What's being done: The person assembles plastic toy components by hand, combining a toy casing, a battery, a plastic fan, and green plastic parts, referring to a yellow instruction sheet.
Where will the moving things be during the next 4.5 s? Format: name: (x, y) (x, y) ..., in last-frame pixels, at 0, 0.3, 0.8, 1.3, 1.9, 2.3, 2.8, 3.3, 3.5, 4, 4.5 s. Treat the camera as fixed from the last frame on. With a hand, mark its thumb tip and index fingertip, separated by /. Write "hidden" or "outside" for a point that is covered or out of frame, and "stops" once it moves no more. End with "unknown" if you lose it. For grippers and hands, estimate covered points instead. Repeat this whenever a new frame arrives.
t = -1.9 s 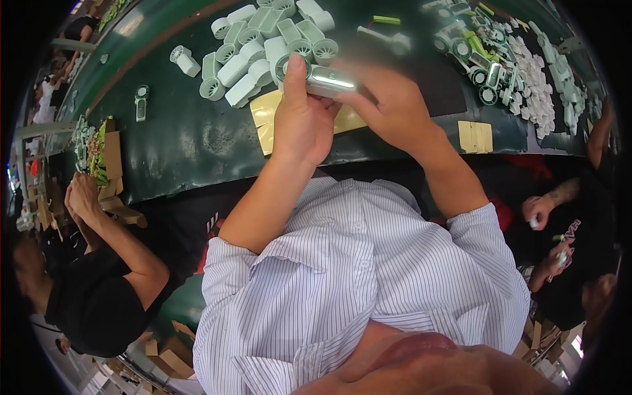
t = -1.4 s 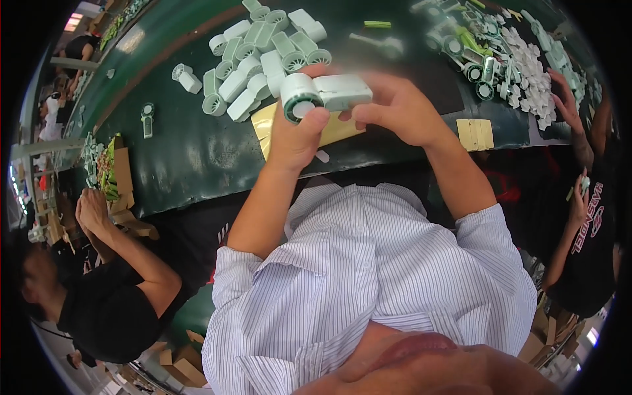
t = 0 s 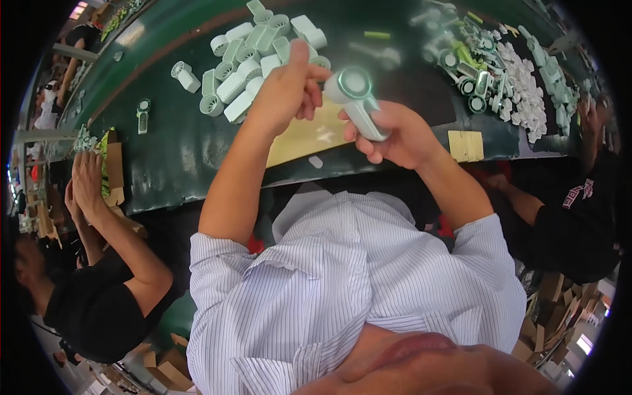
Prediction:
mint handheld fan, assembled: (359, 101) hidden outside outside outside outside hidden hidden hidden hidden hidden
fan mechanism with wired green battery: hidden hidden outside outside outside (336, 22) (353, 173) (360, 160) (386, 156) (409, 143) (394, 156)
mint fan casing with round grille: (317, 62) (317, 62) (317, 62) (317, 62) (317, 62) (317, 62) (317, 62) (317, 62) (317, 62) (312, 61) (321, 81)
left hand: (309, 46)/(328, 91) (319, 78)/(330, 109) (346, 138)/(340, 127) (344, 145)/(343, 129) (322, 108)/(330, 89) (336, 84)/(345, 70) (350, 138)/(353, 130) (343, 98)/(327, 108) (338, 87)/(330, 62) (303, 68)/(323, 43) (317, 57)/(337, 71)

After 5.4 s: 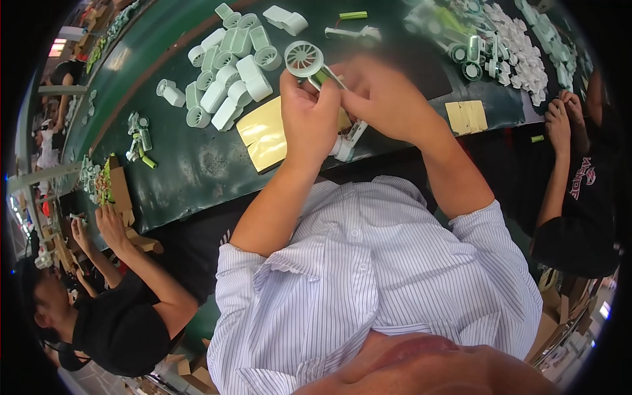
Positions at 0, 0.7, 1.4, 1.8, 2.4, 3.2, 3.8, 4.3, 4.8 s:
fan mechanism with wired green battery: (349, 140) (339, 138) (325, 142) (325, 149) (329, 150) (330, 150) (330, 152) (332, 151) (327, 146)
mint fan casing with round grille: (311, 67) (312, 63) (285, 76) (298, 82) (306, 84) (314, 94) (316, 96) (316, 98) (313, 89)
left hand: (329, 79)/(315, 60) (335, 88)/(333, 63) (308, 108)/(295, 87) (311, 106)/(301, 96) (313, 108)/(304, 98) (317, 106)/(315, 96) (317, 109)/(316, 95) (317, 108)/(320, 97) (312, 107)/(313, 93)
right hand: (340, 99)/(349, 86) (328, 73)/(310, 36) (296, 87)/(277, 59) (311, 73)/(307, 60) (349, 93)/(337, 81) (321, 84)/(311, 75) (326, 92)/(322, 88) (317, 87)/(307, 77) (320, 78)/(318, 57)

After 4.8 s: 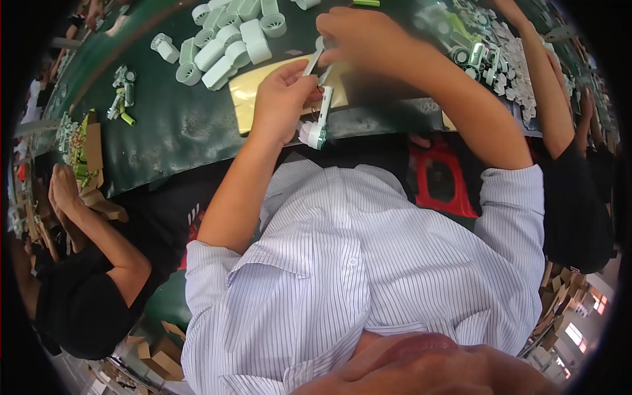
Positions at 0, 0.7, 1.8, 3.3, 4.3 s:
fan mechanism with wired green battery: (319, 120) (347, 91) (351, 39) (369, 77) (316, 64)
mint fan casing with round grille: (318, 59) (285, 64) (295, 60) (297, 82) (289, 70)
left hand: (312, 78)/(315, 67) (311, 87)/(322, 47) (331, 77)/(316, 59) (330, 85)/(312, 55) (332, 84)/(307, 48)
right hand: (329, 48)/(332, 28) (361, 79)/(337, 91) (345, 62)/(336, 43) (351, 79)/(347, 52) (338, 76)/(327, 49)

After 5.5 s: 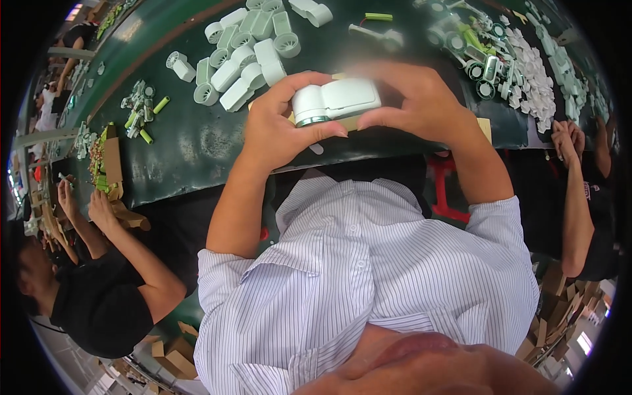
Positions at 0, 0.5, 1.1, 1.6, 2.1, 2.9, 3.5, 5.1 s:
fan mechanism with wired green battery: (321, 118) (322, 96) hidden outside outside outside outside hidden
mint fan casing with round grille: (336, 100) (330, 99) (604, 277) outside outside outside outside hidden
fan mechanism with wired green battery: hidden hidden hidden hidden hidden hidden outside (360, 60)
fan mechanism with wired green battery: hidden hidden hidden hidden hidden outside hidden (380, 29)
left hand: (344, 129)/(324, 78) (317, 60)/(326, 75) (294, 62)/(309, 73) (328, 111)/(327, 103) (314, 112)/(323, 99) (274, 133)/(308, 111) (263, 142)/(308, 115) (340, 44)/(336, 18)
right hand: (363, 121)/(351, 72) (346, 122)/(338, 104) unknown

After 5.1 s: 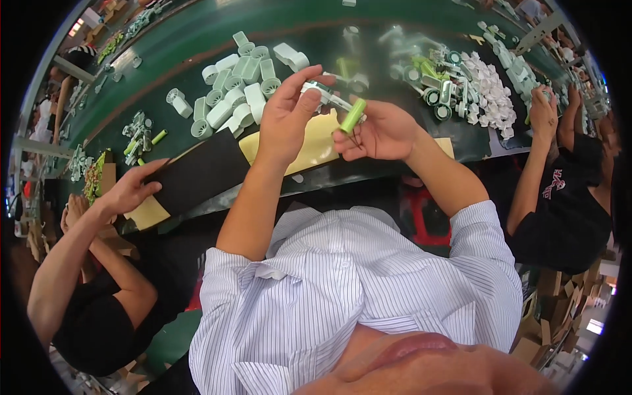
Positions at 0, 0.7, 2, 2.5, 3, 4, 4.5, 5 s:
mint fan casing with round grille: (269, 77) (269, 77) (269, 77) (274, 69) (342, 128) (314, 84) (357, 136) (270, 167)
fan mechanism with wired green battery: (331, 99) (390, 101) (388, 149) (392, 155) (393, 125) (347, 143) (350, 201) (292, 216)
left hand: (315, 86)/(313, 66) (371, 136)/(359, 105) (353, 120)/(350, 116) (280, 87)/(273, 75) (322, 136)/(347, 88) (326, 102)/(334, 96) (352, 163)/(345, 144) (276, 193)/(273, 169)
right hand: (357, 92)/(330, 114) (384, 119)/(369, 114) (395, 160)/(391, 143) (391, 117)/(378, 117) (395, 116)/(383, 115) (332, 116)/(343, 107) (353, 154)/(354, 112) (344, 150)/(335, 123)

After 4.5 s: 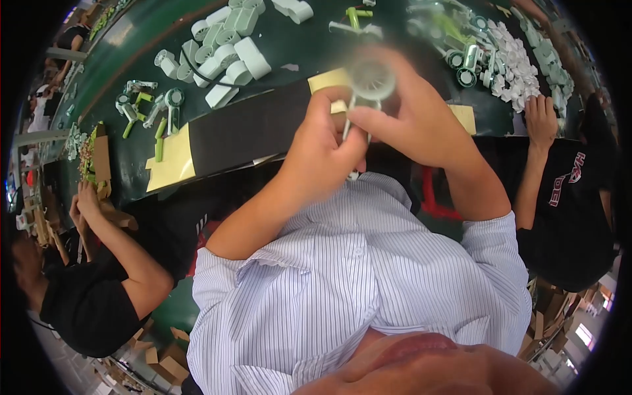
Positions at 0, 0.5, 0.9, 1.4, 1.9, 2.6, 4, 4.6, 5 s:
mint fan casing with round grille: (367, 93) (261, 128) (269, 171) (308, 176) (326, 182) (240, 107) (265, 116) (264, 112) (268, 117)
fan mechanism with wired green battery: (355, 170) (288, 185) (266, 203) hidden hidden (271, 171) (278, 166) (277, 166) (287, 164)
yellow sheet with black foam strips: (334, 87) (342, 100) (352, 117) (472, 42) (279, 137) (276, 125) stops
yellow sheet mostly covered in black foam: (232, 133) (232, 133) (229, 136) (259, 135) (183, 150) stops
left hand: (361, 124)/(353, 102) (268, 157)/(266, 130) (259, 195)/(241, 144) (288, 188)/(293, 131) (305, 182)/(323, 150) (255, 121)/(267, 110) (275, 118)/(271, 111) stops
right hand: (362, 114)/(364, 64) (351, 108)/(341, 76) (371, 105)/(366, 68) (540, 83)/(525, 55) (281, 103)/(292, 91) (294, 115)/(284, 106) (274, 105)/(263, 98) (275, 102)/(262, 95) (274, 96)/(271, 89)

